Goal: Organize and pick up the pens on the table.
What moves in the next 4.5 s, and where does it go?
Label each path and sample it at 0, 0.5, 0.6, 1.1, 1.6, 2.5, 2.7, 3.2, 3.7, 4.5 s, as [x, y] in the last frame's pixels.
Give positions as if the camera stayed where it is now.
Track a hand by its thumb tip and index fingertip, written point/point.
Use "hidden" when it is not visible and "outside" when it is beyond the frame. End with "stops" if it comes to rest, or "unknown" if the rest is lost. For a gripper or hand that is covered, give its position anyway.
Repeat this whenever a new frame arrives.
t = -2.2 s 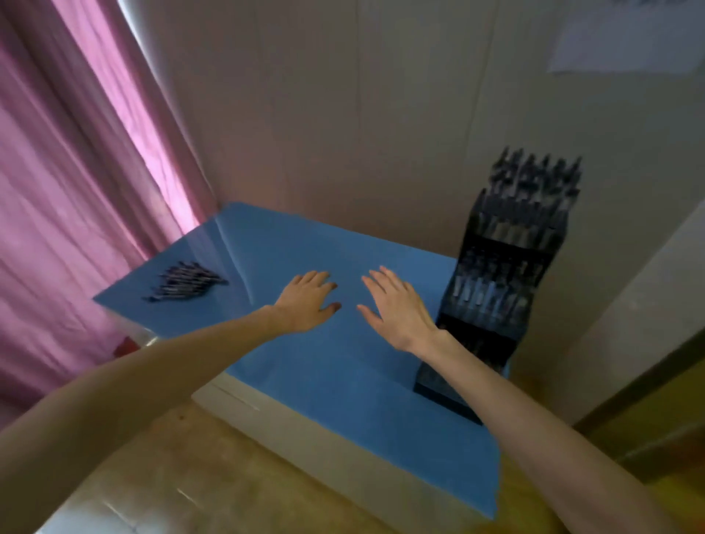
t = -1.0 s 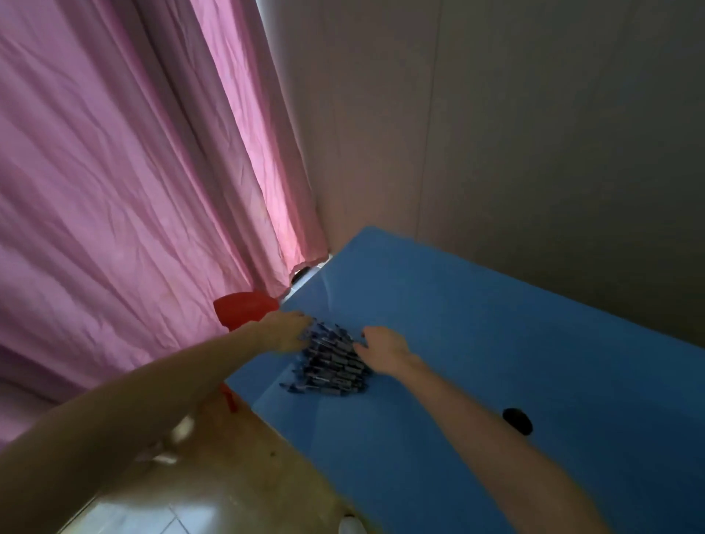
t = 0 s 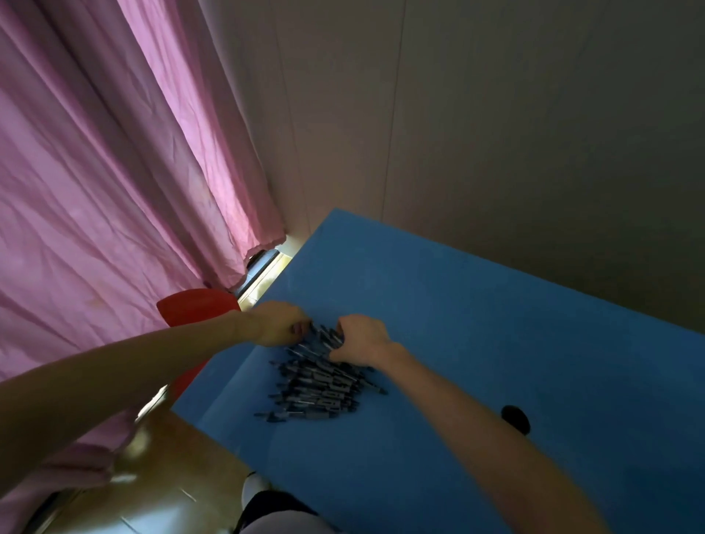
bunch of black pens: [329, 336] [341, 330] [350, 331] [375, 340] [381, 343] [406, 339] [406, 340] [406, 341] [406, 342] [436, 350]
bunch of black pens: hidden [324, 354] [327, 356] [338, 356] [347, 359] [364, 347] [363, 340] [365, 342] [371, 349] [394, 351]
left hand: [292, 337]/[299, 337] [302, 353]/[310, 336] [305, 354]/[316, 337] [307, 346]/[313, 345] [330, 347]/[335, 343] [346, 331]/[369, 321] [359, 322]/[354, 292] [363, 323]/[363, 304] [366, 330]/[345, 311] [407, 352]/[393, 339]
right hand: [331, 354]/[346, 341] [338, 340]/[350, 336] [346, 341]/[359, 335] [372, 349]/[385, 341] [379, 349]/[393, 342] [397, 336]/[419, 337] [395, 331]/[418, 332] [397, 337]/[416, 329] [397, 333]/[416, 341] [432, 335]/[438, 354]

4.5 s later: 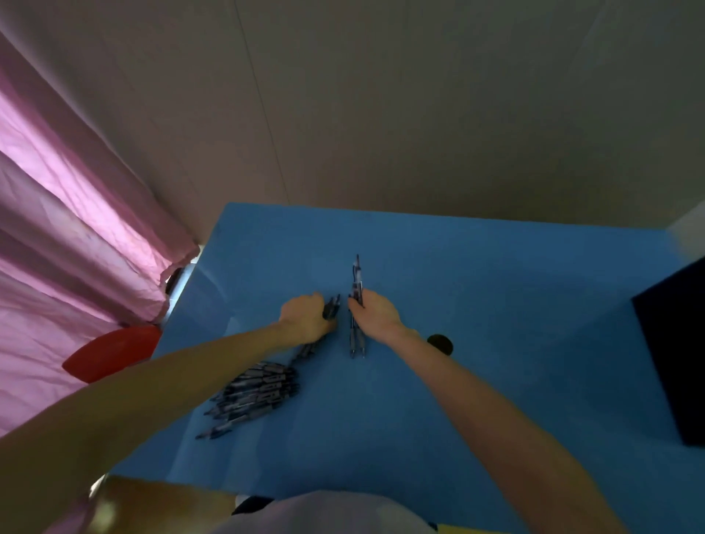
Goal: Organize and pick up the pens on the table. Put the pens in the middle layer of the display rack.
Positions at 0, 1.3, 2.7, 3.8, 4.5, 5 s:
bunch of black pens: [357, 310] outside outside outside outside outside
bunch of black pens: [321, 325] [526, 357] outside outside outside outside
left hand: [333, 321]/[317, 314] [546, 338]/[541, 362] outside outside outside outside
right hand: [351, 298]/[360, 313] outside outside outside outside outside

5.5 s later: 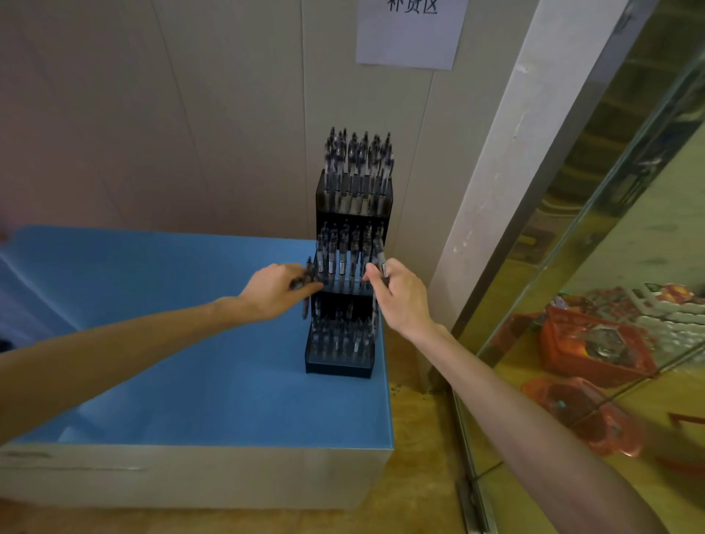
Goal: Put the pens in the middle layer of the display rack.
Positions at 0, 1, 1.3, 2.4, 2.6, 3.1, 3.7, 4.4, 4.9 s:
bunch of black pens: [379, 275] [344, 255] [334, 284] [318, 288] [319, 292] [314, 287] [374, 266] [386, 281] [377, 292]
bunch of black pens: [307, 282] [306, 286] [302, 296] [292, 291] [290, 287] [276, 300] [316, 269] [339, 276] [335, 287]
left hand: [316, 282]/[305, 289] [321, 294]/[310, 285] [309, 304]/[309, 302] [300, 294]/[300, 292] [299, 293]/[296, 291] [284, 302]/[280, 299] [324, 262]/[316, 268] [350, 283]/[346, 268] [346, 288]/[344, 283]
right hand: [371, 264]/[376, 287] [345, 257]/[344, 269] [336, 288]/[337, 297] [325, 293]/[326, 295] [325, 296]/[329, 302] [317, 294]/[332, 308] [370, 269]/[371, 275] [380, 282]/[388, 263] [374, 284]/[376, 275]

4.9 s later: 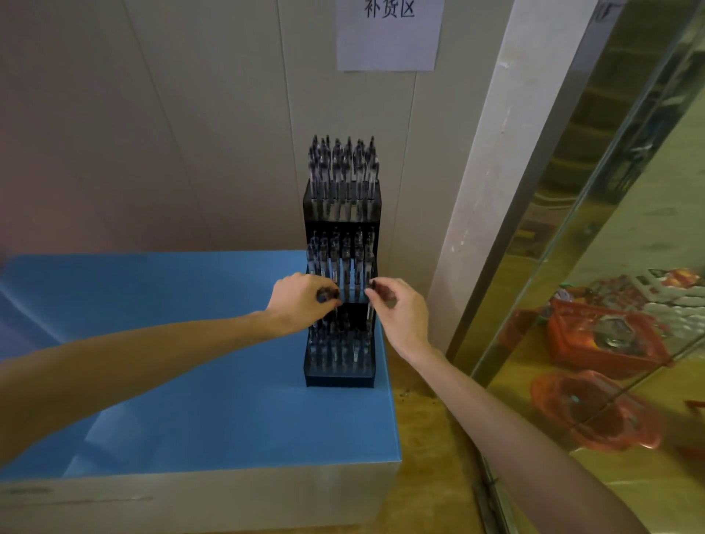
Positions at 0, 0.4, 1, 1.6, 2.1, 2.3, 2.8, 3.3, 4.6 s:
bunch of black pens: [372, 298] [370, 307] [365, 316] [357, 323] hidden hidden hidden hidden hidden
bunch of black pens: [329, 296] [326, 297] [326, 300] [328, 306] [314, 269] [326, 268] [379, 282] [372, 312] [373, 321]
left hand: [340, 297]/[338, 292] [334, 299]/[323, 298] [335, 306]/[330, 302] [345, 303]/[316, 313] [325, 253]/[329, 267] [335, 256]/[336, 247] [334, 294]/[334, 284] [338, 352]/[346, 320] [332, 352]/[341, 324]
right hand: [368, 290]/[370, 282] [363, 301]/[367, 293] [362, 308]/[363, 300] [354, 314]/[353, 328] [347, 296]/[346, 292] [318, 300]/[321, 294] [369, 293]/[376, 287] [365, 306]/[369, 304] [366, 317]/[368, 313]

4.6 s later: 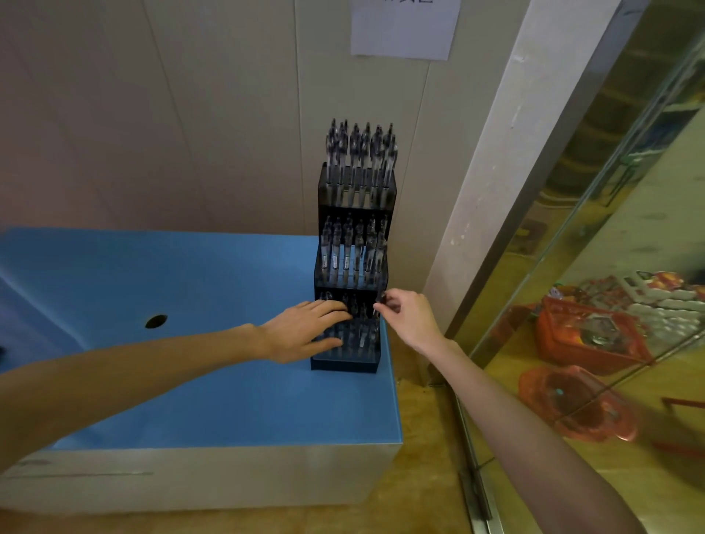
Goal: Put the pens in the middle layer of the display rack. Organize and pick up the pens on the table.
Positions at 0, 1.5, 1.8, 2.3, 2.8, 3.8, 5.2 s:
left hand: [341, 336]/[350, 310] [143, 383]/[129, 338] outside outside outside outside outside
right hand: [374, 304]/[376, 301] [244, 352]/[244, 316] [124, 344]/[126, 309] outside outside outside outside/[8, 316]

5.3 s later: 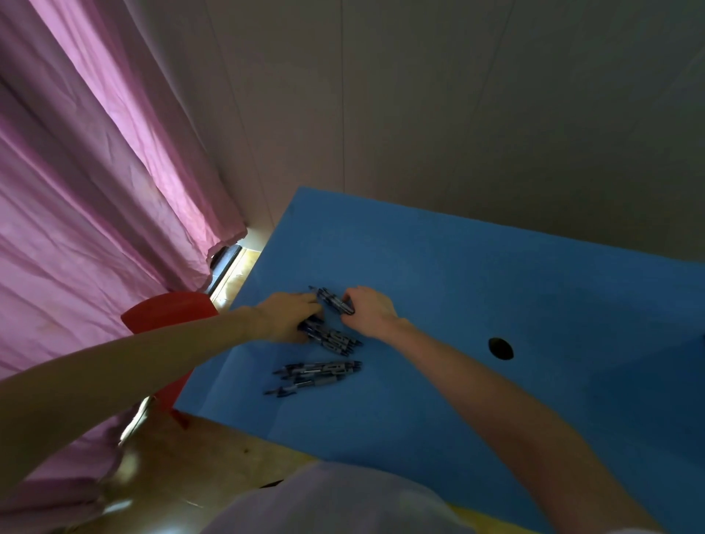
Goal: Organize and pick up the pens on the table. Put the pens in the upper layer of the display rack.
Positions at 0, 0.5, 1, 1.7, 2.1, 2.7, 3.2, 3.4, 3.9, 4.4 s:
bunch of black pens: [336, 302] [338, 303] [367, 298] [378, 303] [392, 308] [444, 332] outside outside outside hidden
bunch of black pens: [327, 336] [327, 338] [335, 327] [338, 319] [341, 315] [360, 296] [536, 282] [700, 363] outside outside
left hand: [309, 340]/[318, 317] [309, 336]/[317, 318] [319, 320]/[330, 302] [348, 308]/[325, 285] [351, 311]/[334, 309] [372, 280]/[360, 296] [567, 252]/[545, 279] outside outside outside
right hand: [343, 314]/[346, 304] [344, 316]/[347, 306] [365, 307]/[378, 301] [368, 290]/[380, 297] [388, 294]/[397, 307] [450, 308]/[445, 326] outside outside outside unknown

